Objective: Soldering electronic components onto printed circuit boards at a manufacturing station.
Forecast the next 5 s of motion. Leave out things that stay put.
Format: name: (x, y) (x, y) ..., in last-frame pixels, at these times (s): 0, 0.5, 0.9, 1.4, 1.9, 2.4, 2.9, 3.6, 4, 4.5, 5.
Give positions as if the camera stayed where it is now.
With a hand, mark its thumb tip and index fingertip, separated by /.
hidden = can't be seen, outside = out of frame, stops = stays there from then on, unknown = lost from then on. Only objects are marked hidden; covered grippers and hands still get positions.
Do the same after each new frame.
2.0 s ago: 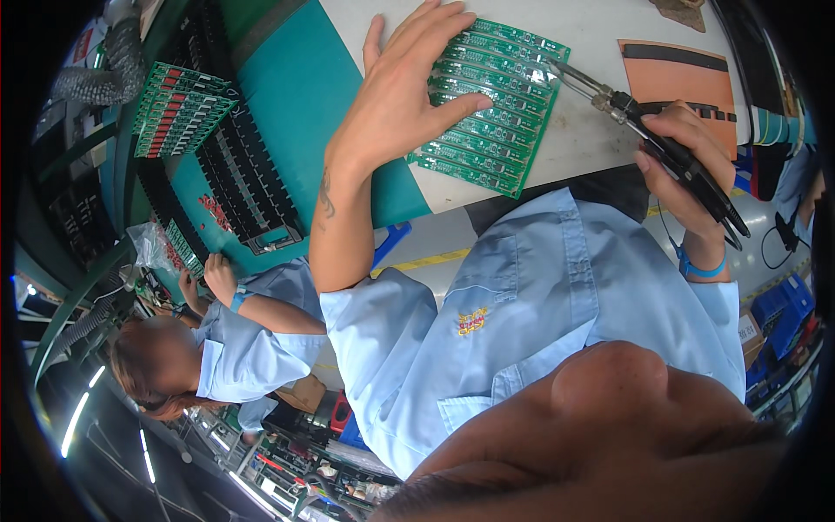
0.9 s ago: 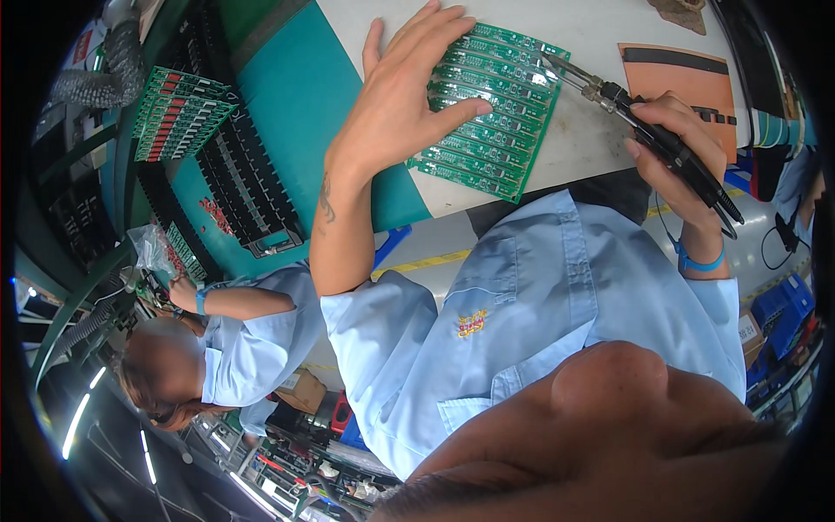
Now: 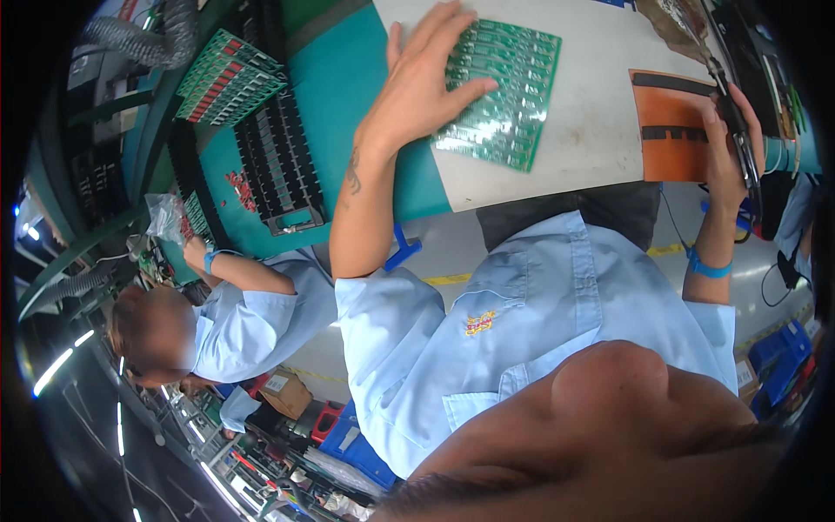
green circuit board panel: (496, 93) (441, 21) outside outside outside outside outside hidden hidden hidden hidden
black soldering iron with solder feeder: (733, 120) (728, 145) (707, 149) (719, 152) (731, 108) (705, 32) (712, 55) stops
orange backing plate with black foam strips: (678, 127) (678, 127) (678, 127) (679, 124) (587, 102) (572, 92) (572, 92) (572, 97) (569, 100) (575, 139) (717, 109)
green circuit board panel with red components: (235, 89) (235, 89) (235, 89) (235, 89) (235, 89) (235, 89) (237, 87) (249, 101) (308, 84) (371, 91) (482, 64)
left hand: (483, 85)/(465, 17) (452, 80)/(427, 21) (451, 9)/outside (632, 175)/(654, 80) (552, 177)/(543, 64) (231, 65)/(208, 55) (198, 83)/(201, 73) (196, 101)/(200, 95) (249, 83)/(251, 72) (277, 96)/(288, 77) (386, 65)/(381, 43)
right hand: (704, 104)/(722, 81) (705, 142)/(723, 118) (687, 153)/(706, 128) (704, 156)/(719, 133) (730, 94)/(732, 88) (717, 53)/(698, 38) (645, 102)/(644, 70) (587, 166)/(596, 119) (583, 169)/(583, 123) (597, 193)/(591, 163) (749, 146)/(752, 121)

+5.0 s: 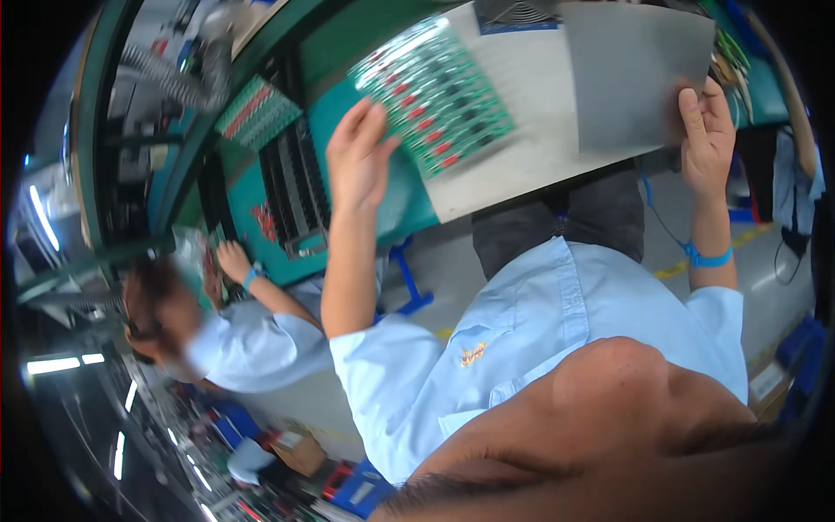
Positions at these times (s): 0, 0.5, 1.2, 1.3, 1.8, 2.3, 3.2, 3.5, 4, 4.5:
orange backing plate with black foam strips: (637, 78) (527, 94) (570, 74) (573, 75) (585, 76) (560, 71) (580, 76) (577, 84) (559, 122) (550, 153)
green circuit board panel with red components: (433, 98) (484, 112) (506, 101) (509, 101) (519, 104) (507, 95) (525, 71) (560, 80) (539, 113) (544, 130)
left hand: (373, 112)/(371, 98) (452, 103)/(455, 91) (493, 85)/(491, 70) (495, 86)/(494, 71) (498, 84)/(503, 69) (508, 89)/(496, 72) (534, 109)/(490, 88) (473, 117)/(499, 84) (478, 77)/(515, 80) (538, 153)/(520, 101)
right hand: (676, 95)/(672, 72) (550, 92)/(554, 51) (586, 75)/(585, 46) (589, 75)/(589, 47) (597, 77)/(597, 47) (597, 72)/(598, 41) (603, 80)/(603, 58) (619, 86)/(626, 61) (588, 128)/(576, 113) (576, 192)/(557, 156)

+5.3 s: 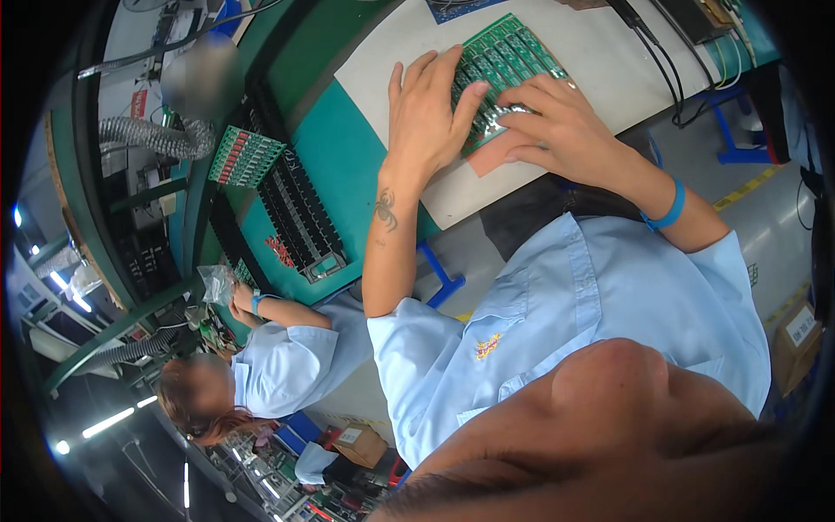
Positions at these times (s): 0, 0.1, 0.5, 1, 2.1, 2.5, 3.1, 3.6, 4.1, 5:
black soldering iron with solder feeder: hidden hidden (628, 11) (667, 40) (627, 76) (624, 75) (632, 73) (646, 46) (640, 73) (614, 76)
left hand: (485, 89)/(456, 52) (482, 83)/(455, 49) (498, 82)/(462, 38) (531, 59)/(503, 26) (535, 62)/(507, 23) (535, 63)/(507, 24) (532, 64)/(508, 25) (532, 64)/(507, 26) (534, 59)/(502, 18) unknown
right hand: (517, 157)/(509, 125) (515, 151)/(505, 120) (609, 16)/(578, 6) (662, 52)/(666, 18) (621, 94)/(609, 57) (619, 94)/(607, 57) (623, 92)/(615, 53) (627, 64)/(633, 24) (630, 95)/(626, 61) (613, 96)/(596, 62)

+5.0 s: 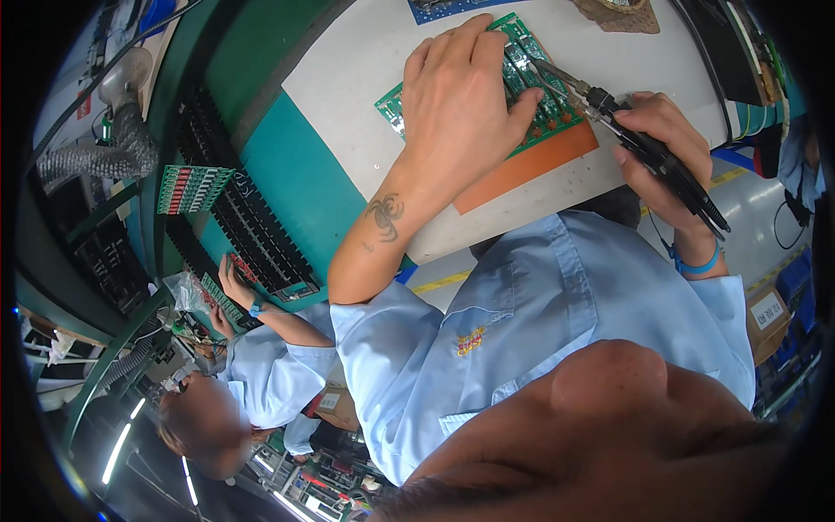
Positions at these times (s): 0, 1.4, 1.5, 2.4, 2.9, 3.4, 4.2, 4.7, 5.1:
black soldering iron with solder feeder: (635, 134) (630, 139) (626, 136) (629, 134) (633, 144) (612, 135) (620, 141) (618, 146) (598, 138)
right hand: (626, 152)/(621, 116) (621, 156)/(613, 122) (618, 154)/(610, 119) (619, 152)/(611, 117) (626, 164)/(619, 129) (604, 152)/(594, 119) (611, 159)/(602, 124) (610, 164)/(600, 129) (594, 156)/(579, 122)

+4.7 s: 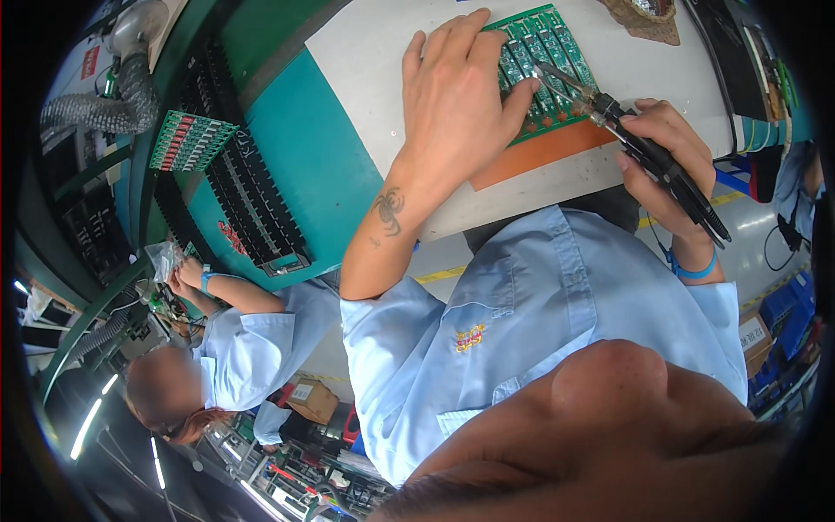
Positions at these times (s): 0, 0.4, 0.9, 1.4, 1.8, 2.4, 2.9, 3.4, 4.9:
black soldering iron with solder feeder: (638, 138) (620, 129) (618, 128) (632, 142) (617, 137) (605, 132) (620, 135) (608, 140) (610, 145)
left hand: (520, 83)/(494, 34) (511, 89)/(490, 45) (511, 89)/(490, 45) (508, 87)/(488, 43) (501, 93)/(477, 43) (497, 95)/(474, 48) (494, 93)/(471, 47) (481, 95)/(457, 47) (476, 98)/(454, 52)
right hand: (628, 156)/(624, 119) (612, 147)/(604, 111) (612, 147)/(601, 108) (622, 161)/(617, 126) (610, 157)/(599, 120) (599, 149)/(587, 114) (610, 157)/(601, 120) (602, 159)/(591, 123) (604, 167)/(593, 128)

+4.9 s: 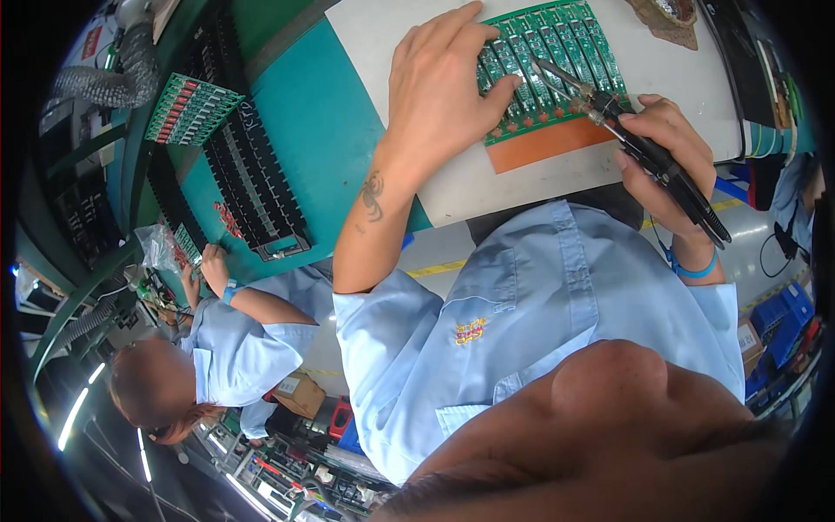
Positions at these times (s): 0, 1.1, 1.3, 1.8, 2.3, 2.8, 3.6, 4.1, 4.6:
black soldering iron with solder feeder: (637, 136) (607, 125) (617, 126) (617, 134) (597, 127) (598, 130) (598, 126) (597, 125) (610, 131)
right hand: (628, 157)/(623, 118) (601, 141)/(590, 107) (610, 146)/(601, 109) (612, 155)/(602, 118) (591, 146)/(578, 111) (593, 149)/(580, 114) (593, 144)/(579, 108) (592, 143)/(578, 108) (606, 150)/(596, 114)

